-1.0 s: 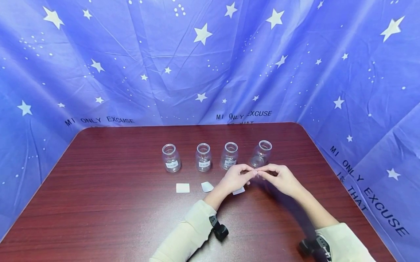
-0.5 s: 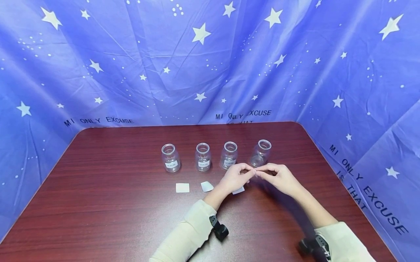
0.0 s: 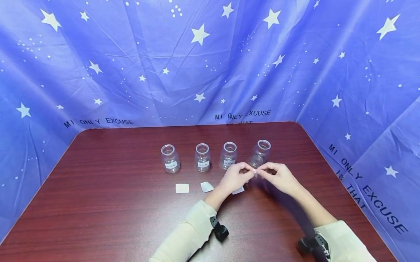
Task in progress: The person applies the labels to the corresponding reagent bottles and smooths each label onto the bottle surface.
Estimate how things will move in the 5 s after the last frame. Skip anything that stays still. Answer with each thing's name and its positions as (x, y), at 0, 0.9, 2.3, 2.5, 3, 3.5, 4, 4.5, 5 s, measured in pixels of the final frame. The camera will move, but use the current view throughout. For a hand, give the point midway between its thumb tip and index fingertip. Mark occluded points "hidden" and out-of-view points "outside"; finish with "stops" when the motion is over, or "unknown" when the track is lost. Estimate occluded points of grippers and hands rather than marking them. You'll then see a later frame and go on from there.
white adhesive label with writing: (255, 171) (259, 167) (267, 159) (266, 161) (262, 162) (255, 166) (252, 164) (252, 162) (254, 166)
pale label backing paper: (254, 172) (254, 169) (256, 180) stops
left hand: (258, 174) (255, 176) (255, 186) (253, 188) (252, 184) (255, 171) (253, 164) (251, 164) (252, 167)
right hand: (261, 173) (267, 166) (279, 159) (278, 159) (273, 161) (265, 165) (259, 169) (256, 171) (264, 164)

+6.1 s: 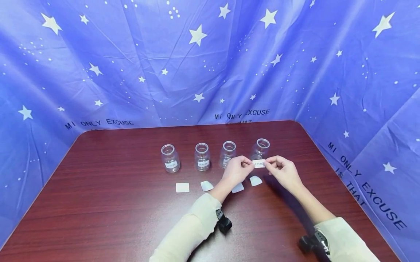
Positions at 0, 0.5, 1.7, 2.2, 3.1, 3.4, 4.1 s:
left hand: (256, 166) (258, 163) (258, 161) (258, 161) (257, 155) stops

